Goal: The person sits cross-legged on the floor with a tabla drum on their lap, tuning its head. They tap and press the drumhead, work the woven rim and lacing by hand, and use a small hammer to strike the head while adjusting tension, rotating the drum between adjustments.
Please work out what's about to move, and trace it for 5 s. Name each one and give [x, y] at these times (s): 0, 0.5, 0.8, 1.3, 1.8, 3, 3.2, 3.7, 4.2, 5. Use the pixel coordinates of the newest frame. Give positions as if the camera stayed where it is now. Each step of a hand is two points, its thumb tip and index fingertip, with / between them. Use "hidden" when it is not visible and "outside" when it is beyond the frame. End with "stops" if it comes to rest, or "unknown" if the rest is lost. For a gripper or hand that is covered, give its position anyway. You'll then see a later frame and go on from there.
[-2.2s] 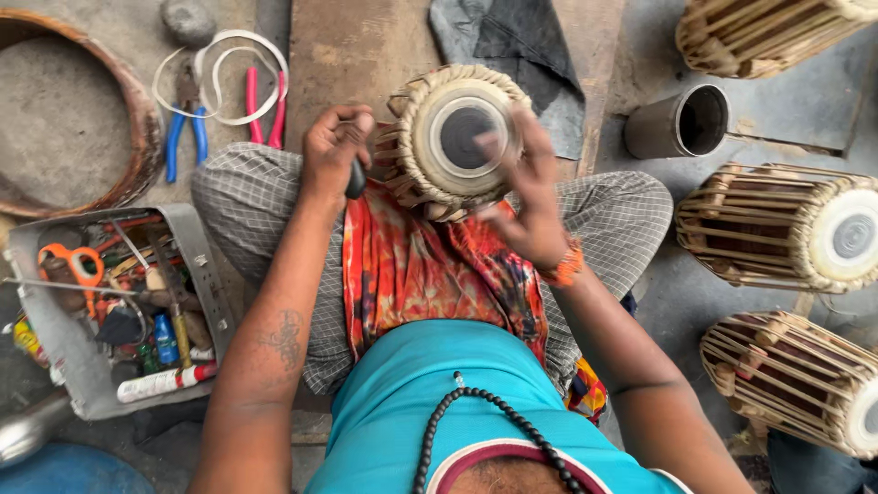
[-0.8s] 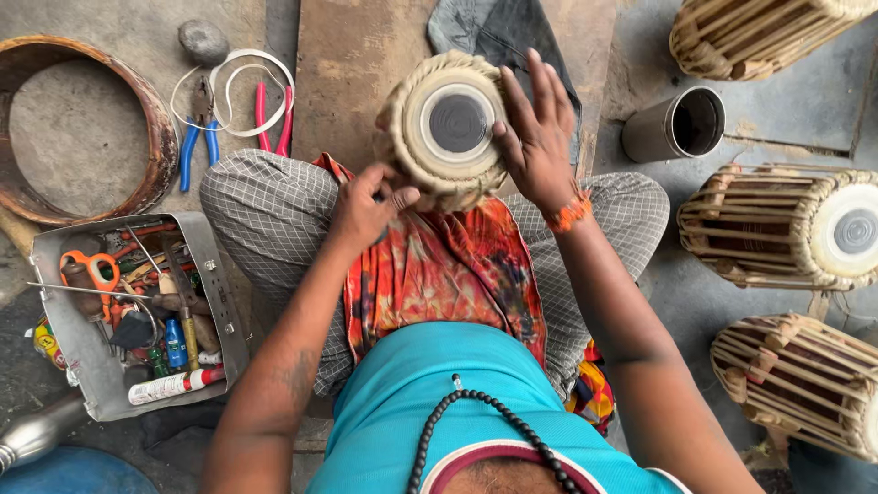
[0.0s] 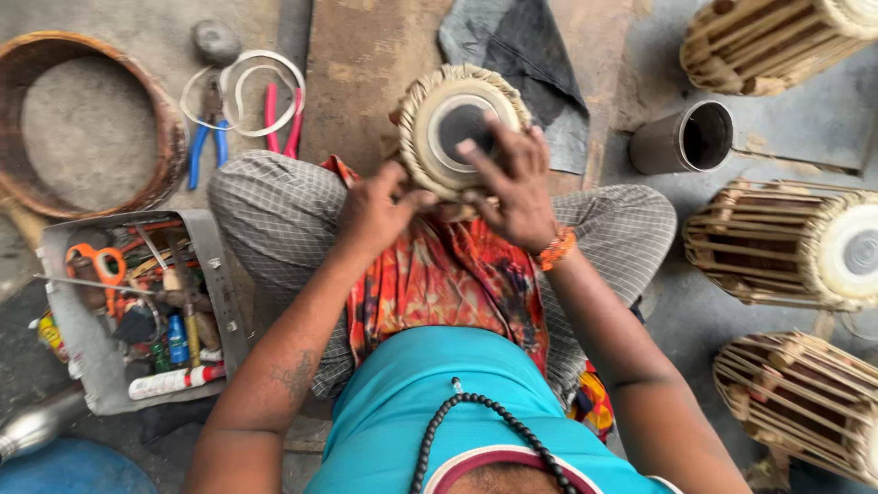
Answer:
small tabla drum with woven rim: [462, 136] [461, 144] [462, 141] [463, 145] [464, 145] [469, 144] [467, 145] [474, 143] [484, 140] [463, 154]
smooth black stone: [383, 203] [381, 207] [434, 223] [515, 248] [503, 250] [523, 259] [531, 250] [471, 159] [518, 66] hidden
left hand: [435, 198]/[407, 182] [413, 190]/[408, 189] [437, 182]/[438, 171] [483, 219]/[482, 146] [480, 209]/[473, 133] [492, 217]/[494, 147] [485, 206]/[479, 134] [474, 224]/[431, 117] [493, 211]/[442, 109] [458, 217]/[412, 137]
right hand: [463, 194]/[464, 143] [472, 200]/[482, 152] [463, 216]/[469, 162] [529, 232]/[514, 214] [522, 228]/[501, 225] [530, 217]/[522, 227] [538, 202]/[529, 212] [485, 117]/[495, 111] [489, 83]/[501, 77] [417, 181]/[429, 168]

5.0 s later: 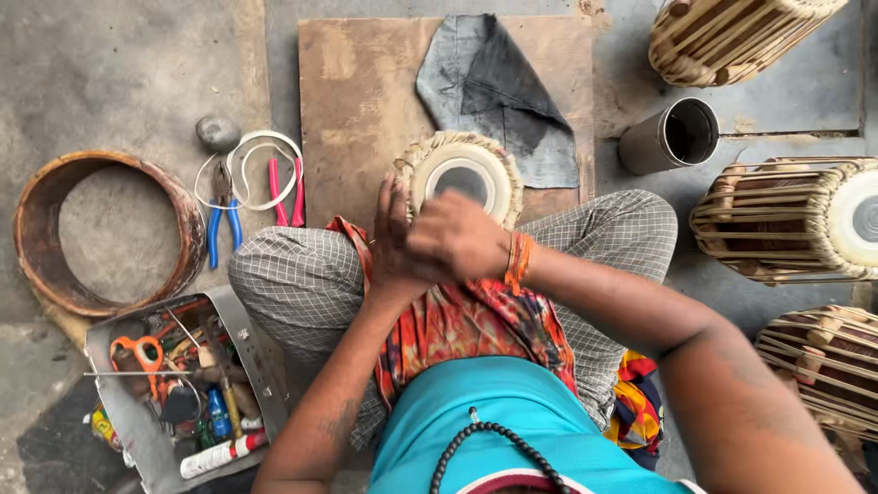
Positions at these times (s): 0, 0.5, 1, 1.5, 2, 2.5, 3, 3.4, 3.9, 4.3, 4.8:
left hand: [465, 251]/[406, 186] [412, 163]/[414, 136] [425, 140]/[428, 122] [399, 160]/[402, 158] [413, 148]/[408, 130] [414, 148]/[421, 132] [415, 148]/[420, 133] [412, 145]/[419, 131] [411, 147]/[415, 135] [398, 155]/[390, 142] [410, 152]/[414, 143]
right hand: [418, 226]/[428, 212] [415, 209]/[433, 202] [427, 214]/[436, 204] [407, 209]/[418, 195] [425, 221]/[428, 200] [418, 208]/[427, 194] [420, 210]/[425, 194] [428, 183]/[440, 170] [420, 216]/[423, 199] [420, 210]/[426, 199] [412, 205]/[423, 195]

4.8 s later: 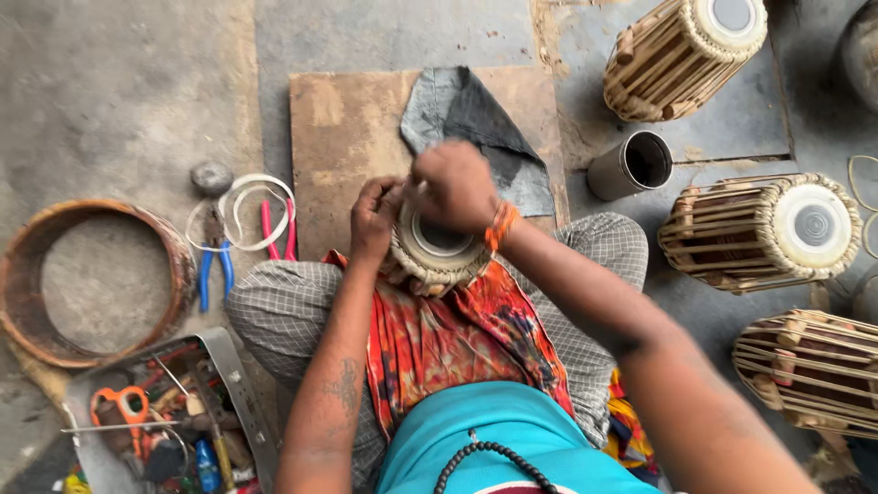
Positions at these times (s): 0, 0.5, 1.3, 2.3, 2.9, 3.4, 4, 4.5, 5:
left hand: [398, 188]/[400, 180] [399, 202]/[392, 200] [413, 179]/[418, 167] [400, 180]/[408, 182] [402, 183]/[407, 183] [401, 183]/[408, 181] [391, 184]/[399, 180] [403, 149]/[384, 118] [450, 54]/[441, 37]
right hand: [403, 235]/[414, 225] [410, 243]/[421, 230] [422, 220]/[428, 205] [419, 221]/[419, 208] [417, 260]/[420, 247] [407, 229]/[412, 217] [411, 225]/[414, 215] [407, 242]/[422, 231] [410, 230]/[426, 224]

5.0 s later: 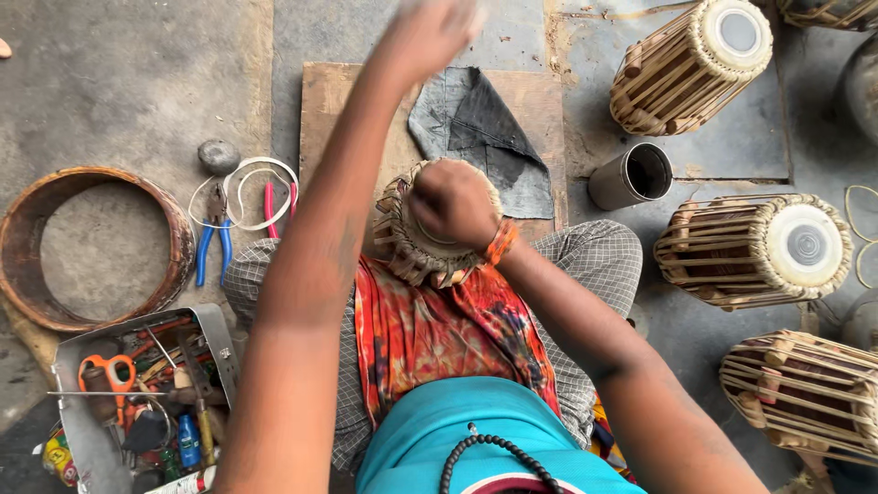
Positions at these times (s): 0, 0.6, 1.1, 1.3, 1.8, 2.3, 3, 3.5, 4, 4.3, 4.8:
left hand: [462, 52]/[454, 35] [408, 160]/[425, 163] [392, 165]/[406, 163] [391, 191]/[388, 166] [451, 171]/[448, 167] [476, 193]/[465, 194] [453, 172]/[450, 172] [455, 168]/[447, 172] [469, 184]/[459, 186] [462, 172]/[452, 176] [472, 185]/[465, 187]
right hand: [409, 221]/[426, 216] [402, 233]/[407, 217] [401, 231]/[405, 224] [400, 199]/[407, 188] [461, 174]/[460, 159] [462, 181]/[459, 168] [460, 177]/[458, 166] stops

